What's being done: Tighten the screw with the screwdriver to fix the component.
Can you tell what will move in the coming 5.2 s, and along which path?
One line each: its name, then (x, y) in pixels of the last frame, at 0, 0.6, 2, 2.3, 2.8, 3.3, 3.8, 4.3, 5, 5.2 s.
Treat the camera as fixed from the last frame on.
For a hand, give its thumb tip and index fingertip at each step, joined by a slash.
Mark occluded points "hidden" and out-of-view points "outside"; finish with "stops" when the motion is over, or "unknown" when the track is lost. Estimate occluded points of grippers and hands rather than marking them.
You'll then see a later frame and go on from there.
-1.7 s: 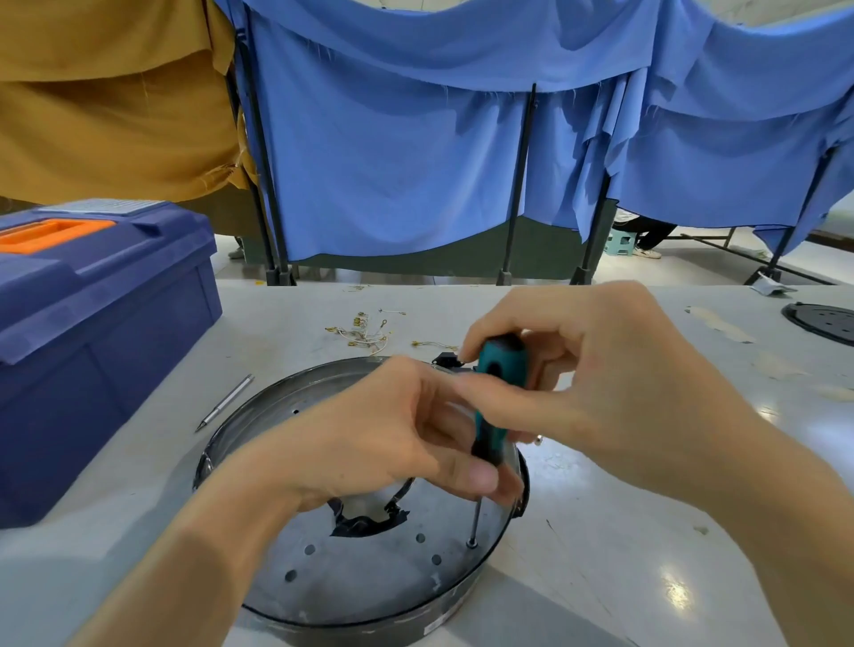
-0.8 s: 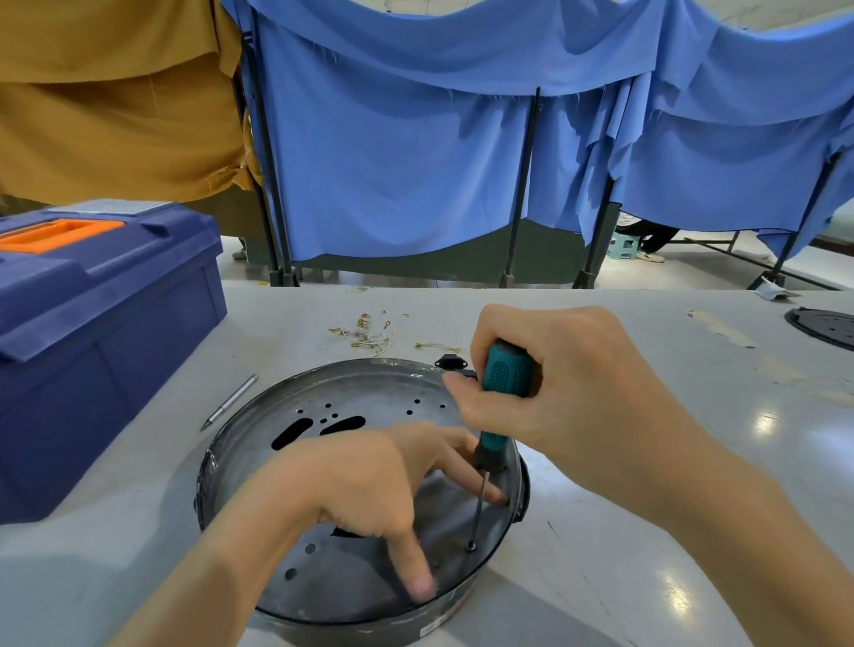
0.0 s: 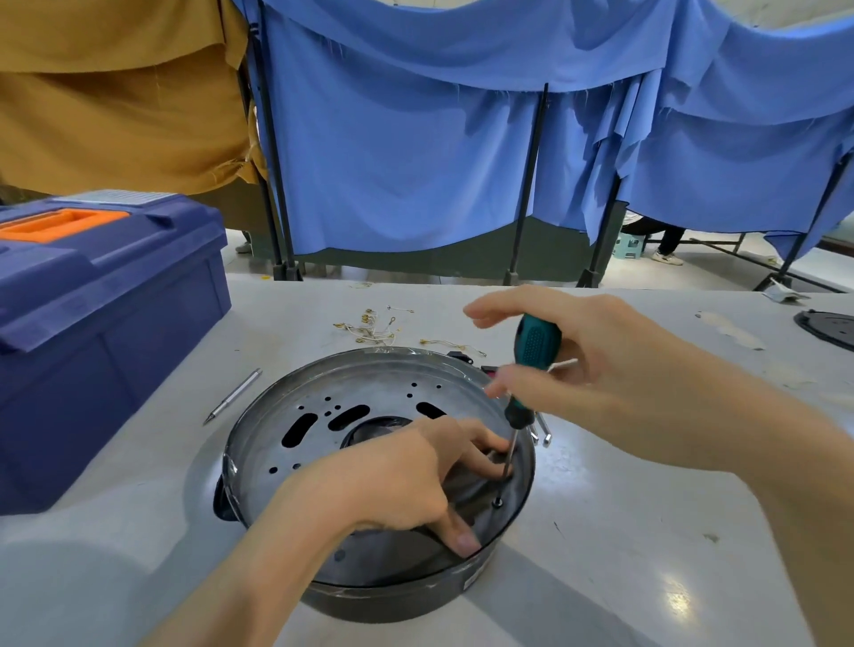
left hand: (471, 549)/(515, 448) (523, 438)/(536, 450) (536, 407)/(547, 411) (535, 405)/(538, 390) (522, 408)/(533, 411) (531, 414)/(538, 402) (536, 409)/(545, 412) (531, 392)/(549, 414) (520, 422)/(525, 404) (516, 417)/(522, 401)
right hand: (488, 372)/(456, 319) (440, 357)/(543, 355) (480, 335)/(534, 338) (489, 338)/(512, 320) (486, 333)/(543, 326) (479, 326)/(541, 349) (480, 326)/(537, 350) (491, 330)/(508, 336) (496, 322)/(567, 344) (500, 324)/(517, 341)

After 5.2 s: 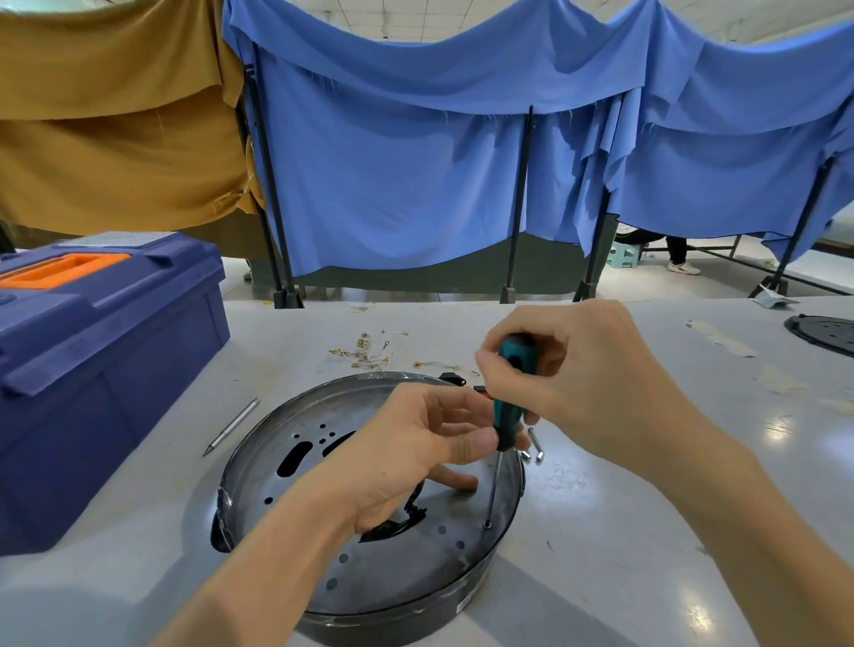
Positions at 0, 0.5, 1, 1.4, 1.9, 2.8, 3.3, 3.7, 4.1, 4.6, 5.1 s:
teal and black screwdriver: (507, 415) (507, 411) (507, 412) (502, 410) (494, 413) (503, 416) (507, 418) (480, 412) (484, 405) stops
left hand: (498, 439)/(506, 422) (511, 435)/(513, 417) (511, 430)/(524, 421) (506, 435)/(512, 409) (508, 437)/(515, 412) (496, 439)/(521, 412) (502, 442)/(536, 427) (491, 431)/(512, 430) (503, 446)/(510, 423) (504, 445)/(524, 422) (502, 441)/(520, 426)
right hand: (474, 352)/(492, 366) (473, 342)/(507, 365) (465, 352)/(517, 369) (470, 344)/(498, 350) (454, 362)/(488, 361) (468, 352)/(486, 362) (463, 362)/(498, 380) (414, 314)/(445, 365) (467, 265)/(473, 371) (472, 277)/(486, 365) (477, 288)/(486, 360)

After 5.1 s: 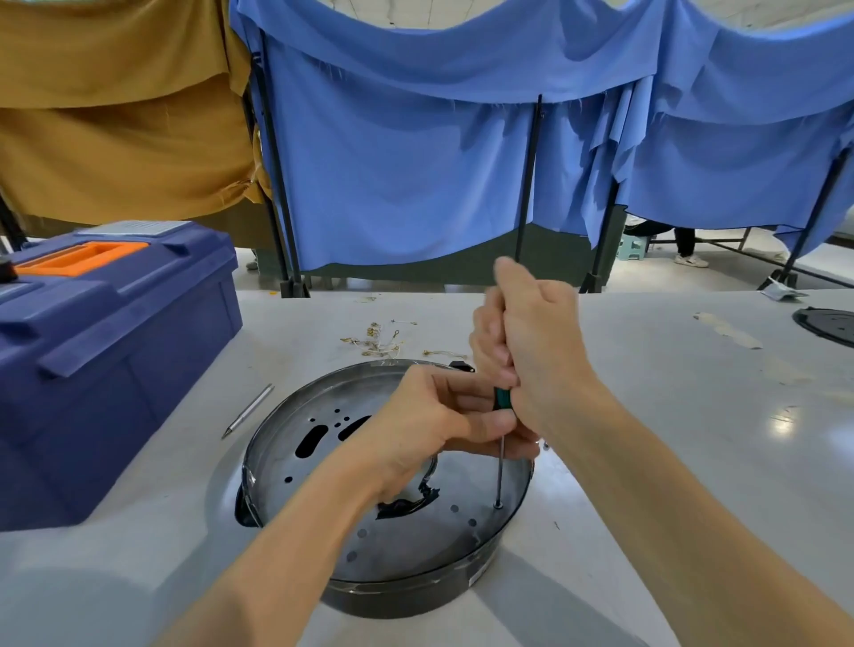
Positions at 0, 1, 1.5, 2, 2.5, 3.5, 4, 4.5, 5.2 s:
left hand: (515, 425)/(532, 410) (499, 439)/(522, 421) (502, 433)/(526, 411) (504, 441)/(525, 424) (511, 435)/(533, 428) (510, 425)/(534, 429) (518, 415)/(541, 427) (508, 424)/(532, 429) (506, 428)/(531, 433)
right hand: (492, 277)/(502, 346) (466, 271)/(481, 362) (464, 270)/(499, 361) (447, 277)/(487, 361) (452, 279)/(517, 356) (452, 269)/(512, 356) (463, 262)/(512, 354) (451, 265)/(488, 356) (445, 272)/(507, 358)

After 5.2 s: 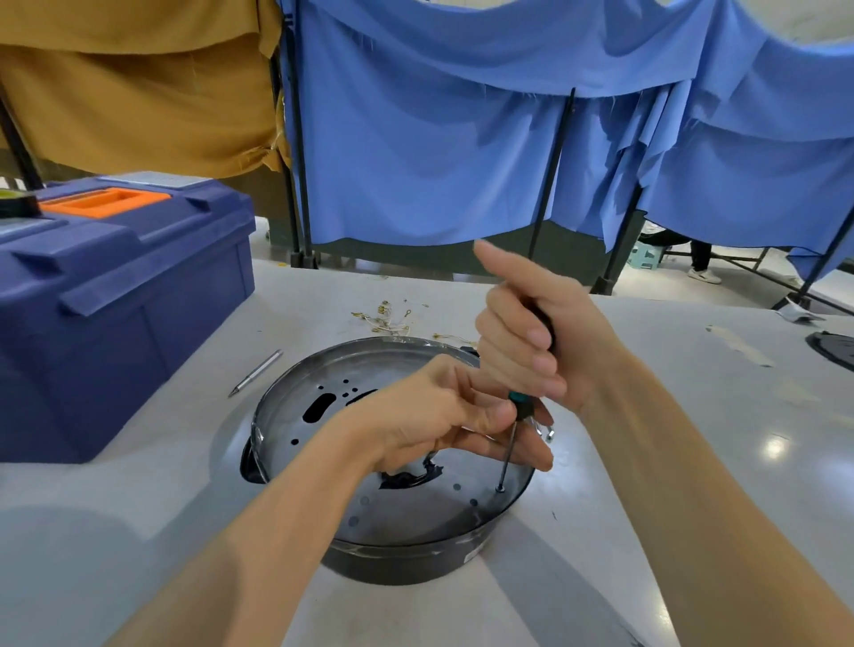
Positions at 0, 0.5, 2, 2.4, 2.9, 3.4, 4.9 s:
teal and black screwdriver: (524, 384) (508, 380) (520, 381) (519, 385) (513, 382) (527, 384) (531, 388)
left hand: (519, 412)/(544, 419) (512, 401)/(529, 413) (528, 401)/(552, 401) (520, 399)/(546, 416) (522, 413)/(543, 416) (537, 413)/(556, 407) (522, 423)/(550, 407)
right hand: (479, 248)/(534, 341) (467, 243)/(498, 337) (519, 265)/(525, 336) (459, 271)/(523, 344) (510, 268)/(496, 343) (549, 255)/(538, 333) (570, 272)/(524, 353)

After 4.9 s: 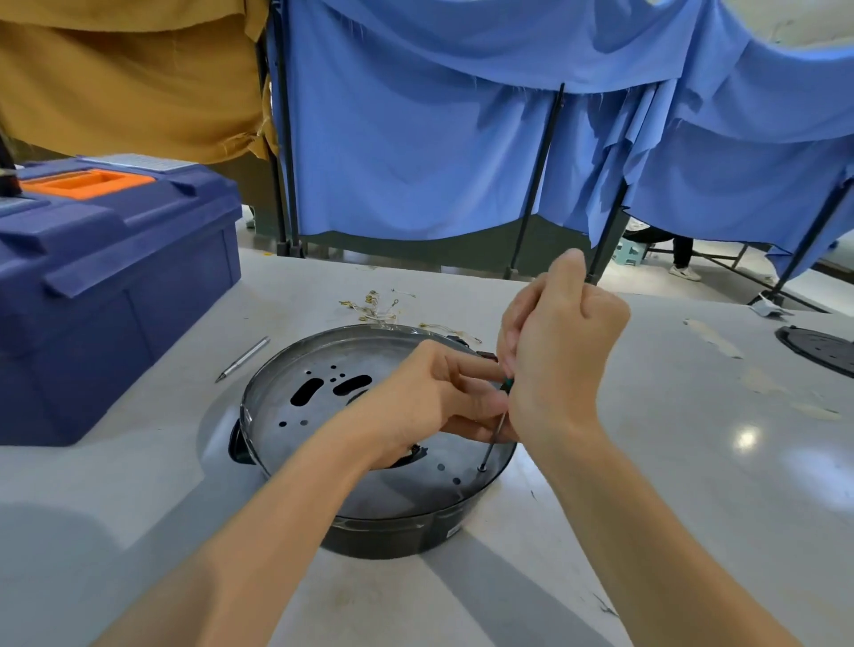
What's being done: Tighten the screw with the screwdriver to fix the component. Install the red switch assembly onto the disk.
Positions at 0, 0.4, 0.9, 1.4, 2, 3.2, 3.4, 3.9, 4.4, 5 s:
teal and black screwdriver: (512, 371) (505, 365) (511, 368) (523, 369) (609, 444) (637, 421) (611, 417) (606, 410) (600, 401) (549, 391)
round perforated metal disk housing: (378, 436) (378, 436) (378, 436) (378, 436) (382, 435) (378, 439) (378, 439) (377, 439) (377, 445) (365, 475)
small silver screw: hidden hidden hidden hidden hidden hidden hidden hidden (529, 335) (455, 354)
left hand: (504, 405)/(531, 390) (490, 389)/(520, 383) (498, 388)/(524, 399) (490, 405)/(511, 407) (471, 460)/(494, 453) (428, 401)/(437, 377) (423, 396)/(438, 372) (422, 394)/(440, 367) (421, 399)/(440, 376) (463, 358)/(451, 350)
right hand: (551, 260)/(506, 336) (488, 245)/(514, 313) (479, 238)/(527, 323) (567, 242)/(528, 316) (494, 407)/(502, 390) (560, 375)/(557, 382) (557, 388)/(555, 393) (548, 406)/(545, 405) (539, 344)/(537, 354) (468, 350)/(469, 355)

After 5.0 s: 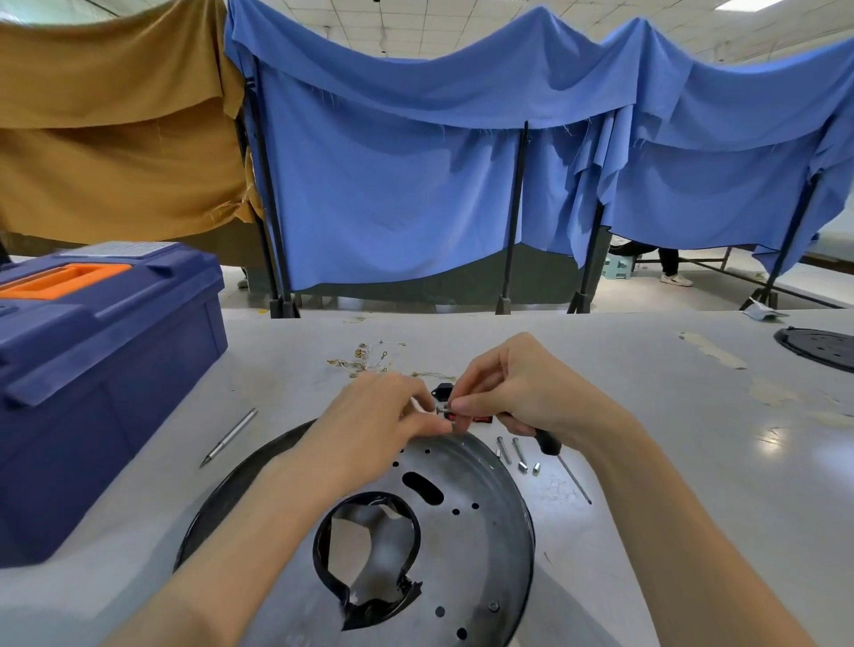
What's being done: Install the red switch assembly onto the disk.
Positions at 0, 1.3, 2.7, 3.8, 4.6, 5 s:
teal and black screwdriver: (546, 442) (536, 454) (539, 458) stops
left hand: (452, 415)/(440, 407) (418, 419)/(428, 421) (428, 419)/(444, 406) (433, 425)/(431, 435) (431, 408)/(420, 422) (429, 427)/(435, 425)
right hand: (456, 406)/(458, 411) (426, 397)/(474, 434) (428, 396)/(469, 436) (432, 396)/(473, 432) stops

